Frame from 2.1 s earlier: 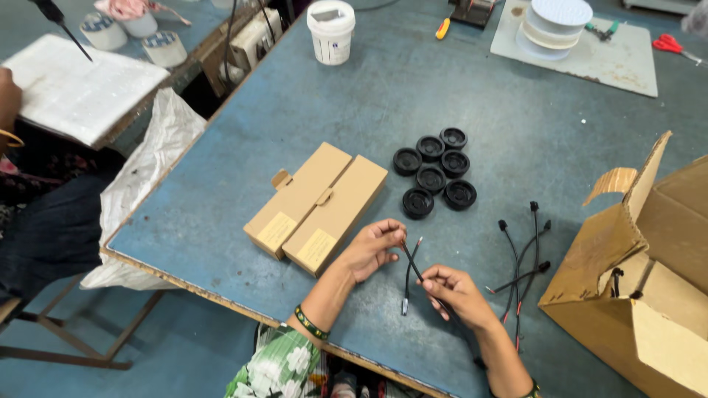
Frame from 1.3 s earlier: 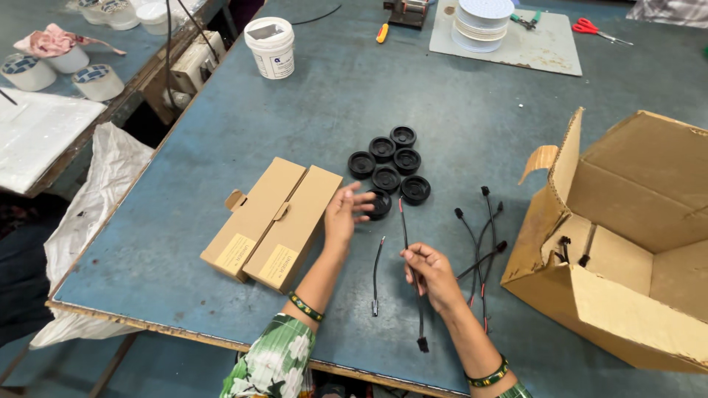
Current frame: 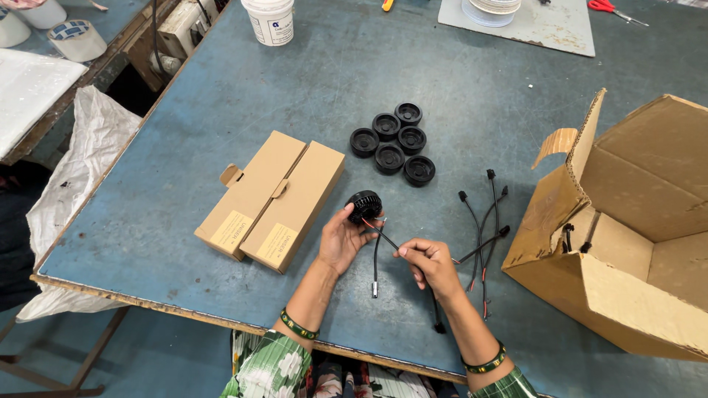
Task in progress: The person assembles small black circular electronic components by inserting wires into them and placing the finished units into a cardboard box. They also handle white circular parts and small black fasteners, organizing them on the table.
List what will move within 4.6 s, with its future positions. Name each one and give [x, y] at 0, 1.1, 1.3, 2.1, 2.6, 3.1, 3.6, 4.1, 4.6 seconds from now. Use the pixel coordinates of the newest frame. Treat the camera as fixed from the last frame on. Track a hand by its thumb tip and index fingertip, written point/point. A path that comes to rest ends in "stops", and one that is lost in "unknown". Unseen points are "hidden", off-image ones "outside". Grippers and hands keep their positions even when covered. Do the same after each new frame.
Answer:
black round housing: [364, 208] [360, 208] [358, 210] [358, 209] [358, 211] [365, 214] [374, 221] [381, 228] [385, 237]
black wire with connector: [420, 271] [416, 268] [416, 266] [415, 265] [407, 275] [409, 273] [406, 270] [407, 263] [402, 264]
left hand: [349, 205]/[371, 202] [344, 210]/[366, 195] [342, 206]/[366, 195] [342, 206]/[365, 195] [340, 207]/[364, 195] [354, 215]/[365, 195] [374, 227]/[378, 200] [379, 246]/[387, 208] [383, 224]/[391, 216]
right hand: [403, 250]/[396, 256] [398, 252]/[393, 256] [400, 253]/[394, 257] [400, 248]/[394, 254] [390, 255]/[385, 262] [387, 257]/[392, 264] [389, 255]/[388, 258] [394, 251]/[391, 252] [398, 250]/[390, 244]

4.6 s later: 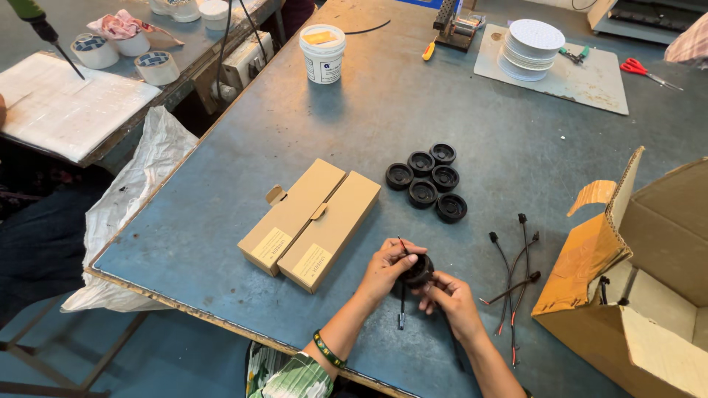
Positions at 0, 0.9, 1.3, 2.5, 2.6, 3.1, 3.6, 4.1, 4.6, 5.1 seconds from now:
black round housing: [417, 270] [424, 275] [429, 273] [460, 249] [470, 224] [467, 162] [494, 154] stops
black wire with connector: [435, 298] [437, 308] [446, 304] [476, 236] [487, 212] [475, 150] [505, 139] stops
black wire with connector: [403, 296] [403, 296] [403, 296] [376, 275] [364, 274] [349, 301] [352, 297] [363, 332] [394, 374] [460, 358]
left hand: [415, 257]/[423, 250] [427, 259]/[428, 254] [429, 252]/[432, 251] [378, 281]/[377, 267] [364, 287]/[369, 277] [345, 306]/[352, 300] [351, 305]/[358, 296] [358, 318]/[361, 309] [387, 326]/[388, 329] [376, 350]/[425, 360]
right hand: [428, 284]/[419, 278] [408, 291]/[431, 253] [415, 287]/[435, 257] [450, 253]/[465, 241] [459, 231]/[479, 221] [457, 165]/[479, 151] [415, 227]/[405, 232] [373, 309]/[368, 306] [396, 347]/[388, 353] [459, 322]/[448, 324]

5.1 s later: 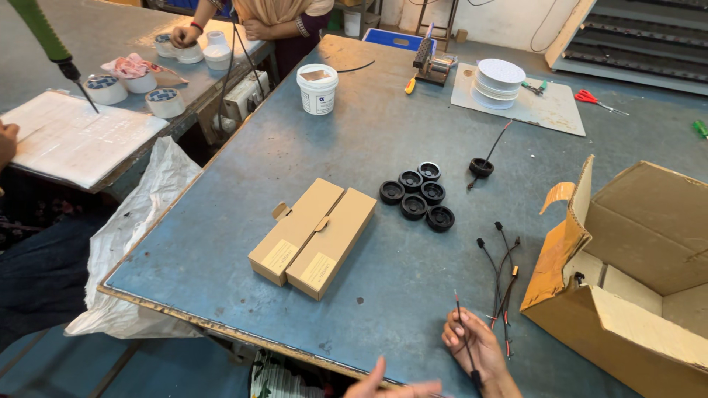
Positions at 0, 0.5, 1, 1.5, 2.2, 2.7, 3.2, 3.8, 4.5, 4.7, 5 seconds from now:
black round housing: [440, 218] [440, 218] [440, 218] [440, 218] [422, 240] [372, 286] [374, 290] [377, 293] [399, 292] [402, 293] [396, 298]
black wire with connector: [466, 342] [455, 336] [453, 339] [447, 341] [445, 341] [430, 328] [407, 317] [406, 313] [416, 310] [420, 310] [415, 314]
left hand: [392, 334]/[436, 341] [398, 357]/[441, 356] outside/[426, 361] [423, 240]/[413, 197] [412, 226]/[436, 235] [355, 272]/[390, 280] [358, 279]/[387, 283] [362, 284]/[386, 286] [391, 299]/[394, 289] [396, 304]/[397, 293] [391, 310]/[391, 296]
right hand: [461, 315]/[452, 318] [456, 314]/[446, 318] [453, 313]/[443, 318] [448, 319]/[439, 322] [447, 319]/[440, 320] [415, 317]/[411, 317] [396, 312]/[399, 306] [396, 308]/[399, 304] [404, 306]/[406, 305] [410, 308]/[408, 308] [400, 309]/[399, 307]

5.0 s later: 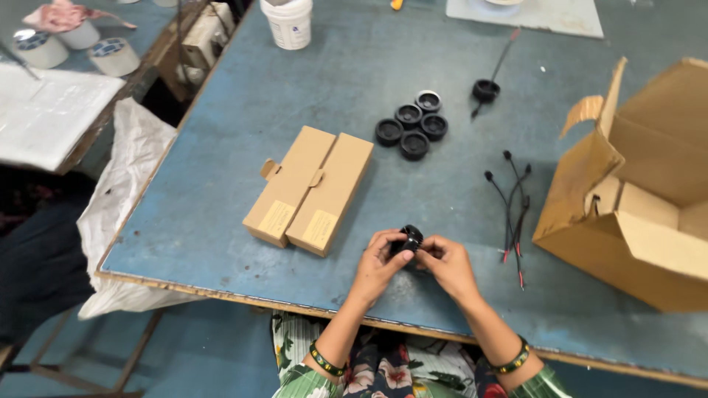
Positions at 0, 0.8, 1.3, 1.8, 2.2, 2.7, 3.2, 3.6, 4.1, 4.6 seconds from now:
black round housing: [409, 240] [413, 234] [416, 235] [410, 245] [401, 249] [400, 261] stops
black wire with connector: [430, 253] [434, 248] [430, 254] [411, 247] [403, 246] [398, 252] [405, 261] [411, 261] [408, 263] [415, 240]
left hand: [407, 253]/[405, 239] [412, 249]/[410, 231] [415, 250]/[415, 232] [423, 266]/[414, 238] [417, 266]/[396, 236] [418, 268]/[396, 237] [422, 267]/[401, 240] [422, 268]/[398, 236] [416, 269]/[395, 238] [416, 275]/[393, 231]
right hand: [415, 250]/[413, 248] [427, 249]/[423, 247] [577, 227]/[627, 185] [422, 250]/[421, 230] [415, 249]/[412, 241] [405, 259]/[404, 255] [412, 268]/[413, 266] [422, 280]/[419, 283] [419, 286]/[417, 289] [432, 229]/[431, 225]

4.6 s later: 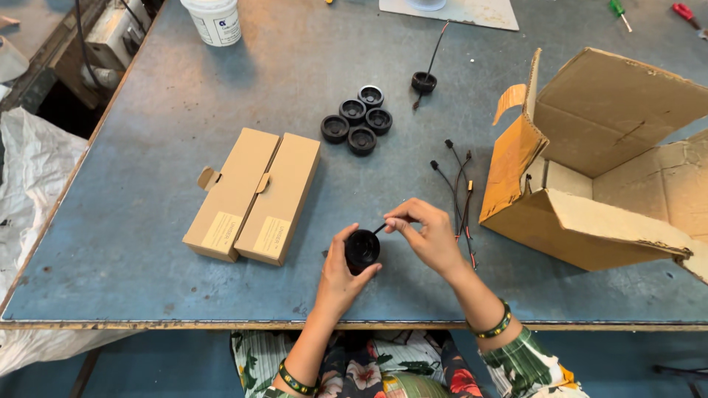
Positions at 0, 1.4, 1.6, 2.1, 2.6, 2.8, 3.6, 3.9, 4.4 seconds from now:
black round housing: [362, 251] [400, 137] [408, 109] [402, 64] stops
black round housing: [361, 140] [361, 140] [361, 140] [361, 140] [357, 135] [358, 151] [333, 192] stops
black round housing: [378, 121] [378, 121] [378, 121] [378, 121] [376, 111] [376, 129] [370, 198] stops
black wire with connector: [375, 232] [410, 128] [413, 96] [406, 76] [400, 58] stops
black wire with connector: [465, 210] hidden hidden hidden hidden hidden [430, 212] [430, 215] [416, 221]
left hand: [379, 267]/[352, 226] [236, 272]/[286, 213] [281, 262]/[298, 220] [355, 273]/[341, 253] [355, 261]/[353, 248] [350, 265]/[351, 254] [352, 273]/[353, 263] [353, 275]/[354, 266] [350, 277]/[349, 267]
right hand: [390, 220]/[389, 216] [417, 110]/[419, 113] [422, 79]/[422, 83] [414, 51]/[413, 53] [361, 131]/[365, 119] [358, 153]/[362, 139] [440, 214]/[437, 204] [446, 223]/[441, 208] [420, 229]/[422, 222]

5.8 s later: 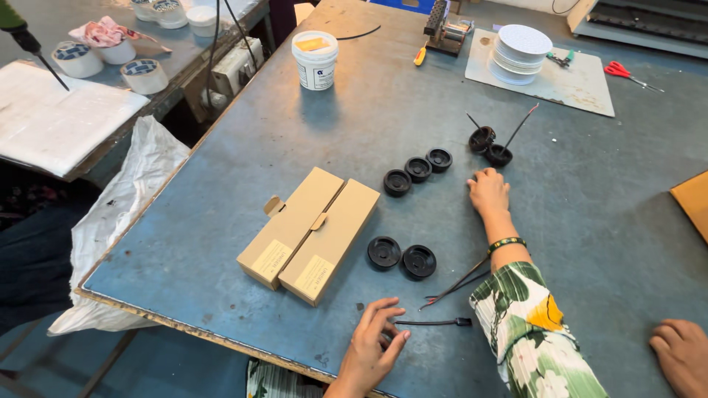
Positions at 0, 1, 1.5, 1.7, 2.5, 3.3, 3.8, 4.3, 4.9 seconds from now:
black round housing: [499, 156] [452, 266] [437, 263] [432, 254] [436, 209] [431, 210] [415, 211] hidden hidden
black round housing: [481, 139] [481, 139] [481, 139] [481, 139] [481, 139] [481, 139] [481, 139] [483, 137] [464, 171]
black wire with connector: [508, 143] [441, 256] [435, 252] [435, 247] [457, 252] [467, 268] [471, 262] stops
black wire with connector: [477, 127] [477, 127] [477, 127] [477, 127] [477, 127] [477, 127] [477, 127] [473, 124] [475, 176]
large open cardboard box: [694, 205] [694, 205] [694, 205] [694, 205] [694, 205] [694, 205] outside [671, 192] [632, 205]
left hand: [406, 335]/[402, 314] [442, 300]/[452, 251] [443, 281]/[470, 253] [441, 270]/[463, 242] [450, 226]/[467, 199] [441, 227]/[456, 193] [427, 232]/[429, 195] [489, 154]/[481, 111] [469, 189]/[468, 159]
right hand: [469, 180]/[476, 172] [469, 283]/[473, 282] [462, 277]/[462, 280] [461, 274]/[463, 281] [479, 272]/[479, 283] [510, 309]/[520, 293] outside [601, 244]/[631, 223] [518, 266]/[545, 230]

